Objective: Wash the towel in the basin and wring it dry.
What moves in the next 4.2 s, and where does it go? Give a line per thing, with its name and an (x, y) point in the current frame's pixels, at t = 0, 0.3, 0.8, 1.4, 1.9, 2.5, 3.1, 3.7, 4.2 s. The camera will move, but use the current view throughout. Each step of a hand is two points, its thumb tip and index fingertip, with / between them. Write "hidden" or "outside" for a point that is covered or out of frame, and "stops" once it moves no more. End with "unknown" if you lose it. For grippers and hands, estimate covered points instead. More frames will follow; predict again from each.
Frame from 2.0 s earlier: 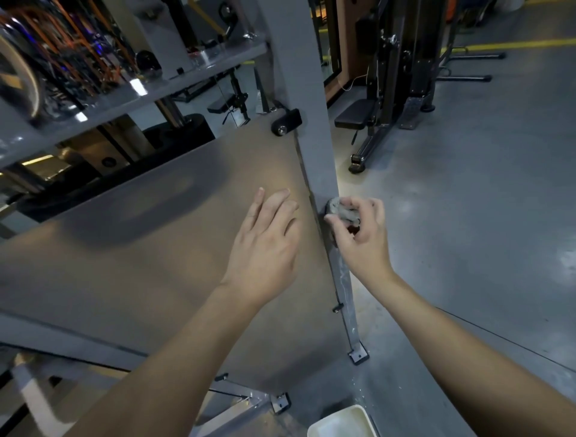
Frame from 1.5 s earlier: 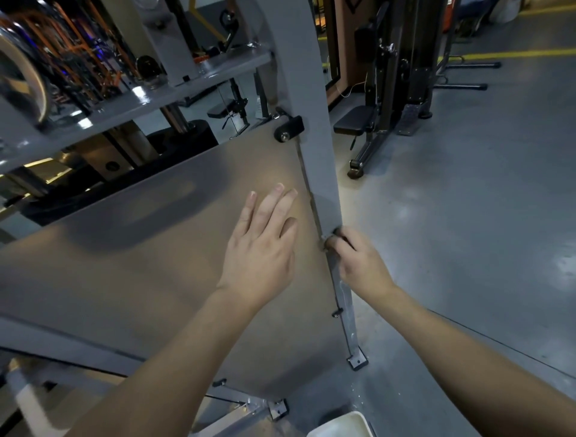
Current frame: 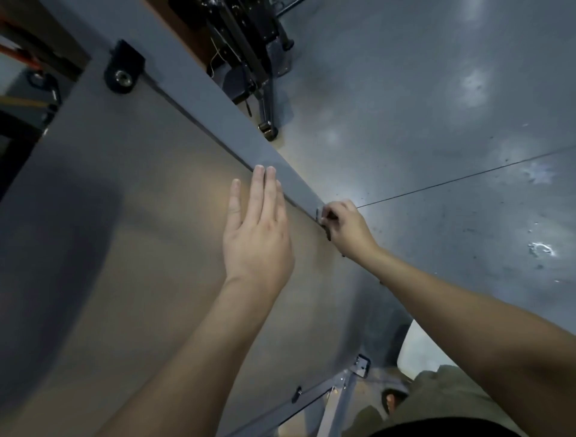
small gray and purple towel: (328, 221) (310, 192) (325, 215) (320, 215) (301, 201) (302, 208) (291, 197) (295, 200) (317, 221)
left hand: (282, 219)/(273, 171) (286, 219)/(278, 172) (287, 217)/(276, 167) (275, 219)/(272, 180) (279, 226)/(274, 199) (279, 229)/(275, 205) (273, 227)/(269, 191) (272, 226)/(269, 190) (283, 235)/(273, 223)
right hand: (331, 219)/(325, 218) (312, 192)/(308, 180) (322, 209)/(325, 207) (315, 217)/(318, 214) (297, 204)/(305, 206) (301, 213)/(309, 215) (282, 198)/(295, 205) (284, 200)/(295, 205) (317, 223)/(325, 225)

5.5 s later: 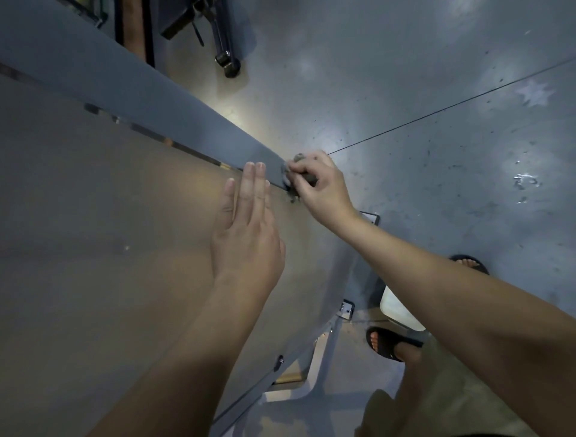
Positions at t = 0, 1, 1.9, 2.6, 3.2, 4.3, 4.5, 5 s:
small gray and purple towel: (298, 175) (271, 165) (202, 240) (349, 292) (394, 188) (216, 174) (269, 187) (282, 193)
left hand: (277, 222)/(264, 168) (272, 240)/(248, 187) (250, 331)/(226, 314) (334, 295)/(336, 297) (394, 197)/(377, 199) (250, 270)/(250, 257) (256, 267)/(258, 259) (285, 243)/(290, 237)
right hand: (295, 175)/(291, 175) (267, 161)/(270, 164) (192, 246)/(172, 246) (346, 290)/(313, 281) (363, 170)/(382, 169) (237, 179)/(189, 165) (290, 183)/(262, 192) (301, 183)/(279, 194)

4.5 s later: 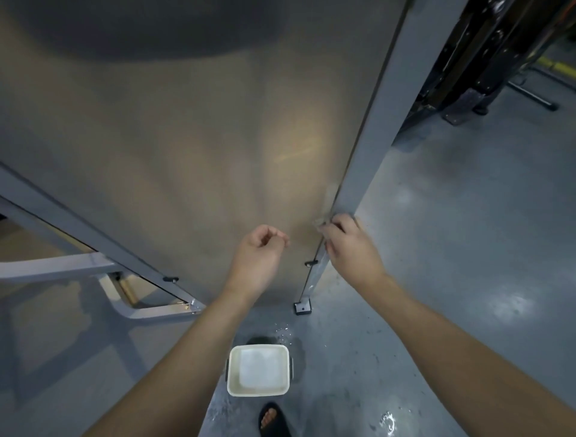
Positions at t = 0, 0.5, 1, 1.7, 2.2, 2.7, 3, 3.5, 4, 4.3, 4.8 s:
small gray and purple towel: (328, 225) (322, 233) (322, 257) (330, 250) (331, 257) (324, 262) (322, 263) (327, 246) (327, 254) (328, 259) (328, 262)
left hand: (276, 240)/(286, 240) (293, 252)/(300, 254) (296, 269)/(300, 267) (307, 287)/(310, 265) stops
right hand: (336, 238)/(322, 221) (334, 244)/(322, 232) (332, 261)/(321, 255) (336, 255)/(331, 247) (338, 260)/(330, 253) (332, 266)/(321, 257) (332, 269)/(321, 258) (335, 254)/(328, 244) (336, 260)/(327, 250) (337, 264)/(326, 254) (333, 265)/(327, 257)

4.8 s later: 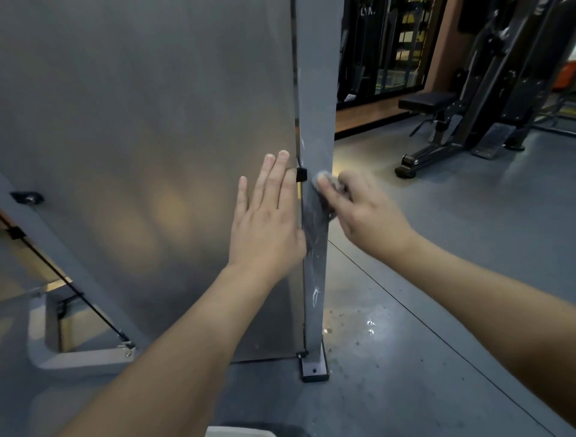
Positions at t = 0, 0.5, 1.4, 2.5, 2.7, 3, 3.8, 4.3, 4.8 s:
small gray and purple towel: (332, 186) (332, 197) (328, 244) (317, 243) (319, 219) (319, 237) (313, 257) (308, 243) (305, 251)
left hand: (290, 224)/(287, 165) (291, 224)/(286, 166) (291, 275)/(276, 223) (298, 274)/(278, 222) (296, 275)/(278, 222) (296, 275)/(279, 221) (288, 281)/(280, 225) (279, 285)/(282, 254) (287, 298)/(278, 251)
right hand: (342, 196)/(327, 170) (343, 205)/(321, 179) (333, 248)/(314, 233) (313, 249)/(317, 241) (326, 223)/(319, 211) (328, 237)/(319, 231) (313, 255)/(318, 252) (313, 241)/(312, 247) (313, 250)/(310, 251)

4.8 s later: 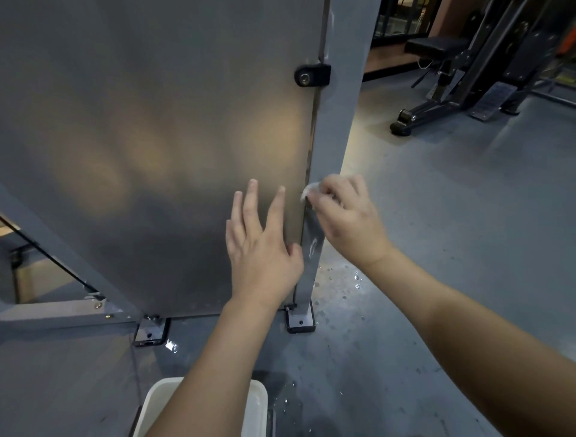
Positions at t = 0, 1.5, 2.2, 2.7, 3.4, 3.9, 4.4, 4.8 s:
small gray and purple towel: (313, 191) (314, 241) (312, 267) (310, 273) (312, 268) (235, 363) (208, 409) (204, 431)
left hand: (289, 246)/(279, 188) (283, 277)/(281, 221) (277, 281)/(278, 228) (277, 281)/(278, 229) (272, 288)/(279, 239) (227, 360)/(219, 366) (190, 411)/(197, 412) (207, 411)/(208, 425)
right hand: (324, 190)/(318, 191) (326, 242)/(319, 244) (319, 271)/(310, 270) (316, 279)/(308, 279) (317, 269)/(313, 276) (238, 346)/(243, 346) (219, 391)/(221, 393) (215, 420)/(210, 395)

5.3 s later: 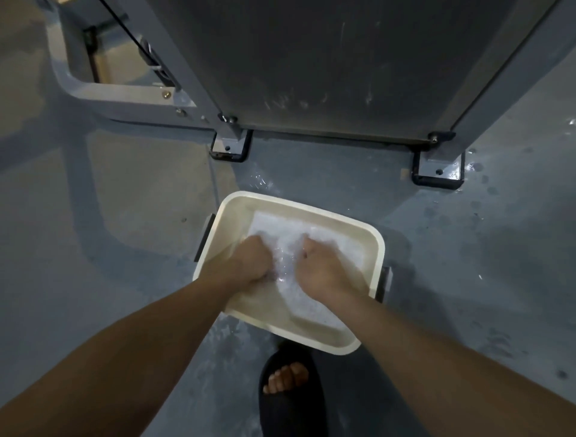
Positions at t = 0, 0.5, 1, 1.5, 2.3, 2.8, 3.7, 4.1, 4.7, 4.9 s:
small gray and purple towel: (284, 261) (298, 247) (286, 257) (276, 258) (283, 252) (290, 261) (290, 268) (286, 262) (288, 275) (281, 258)
left hand: (265, 250)/(268, 252) (291, 236)/(294, 253) (271, 249)/(274, 259) (280, 233)/(279, 242) (287, 237)/(286, 246) (282, 265)/(280, 265) (294, 250)/(292, 261) (285, 248)/(283, 256) (296, 245)/(297, 259) (287, 230)/(284, 249)
right hand: (303, 256)/(291, 255) (320, 246)/(321, 244) (312, 247)/(305, 259) (280, 240)/(280, 274) (296, 233)/(285, 252) (309, 253)/(317, 246) (301, 265)/(300, 270) (293, 241)/(281, 264) (306, 228)/(289, 263) (296, 220)/(289, 254)

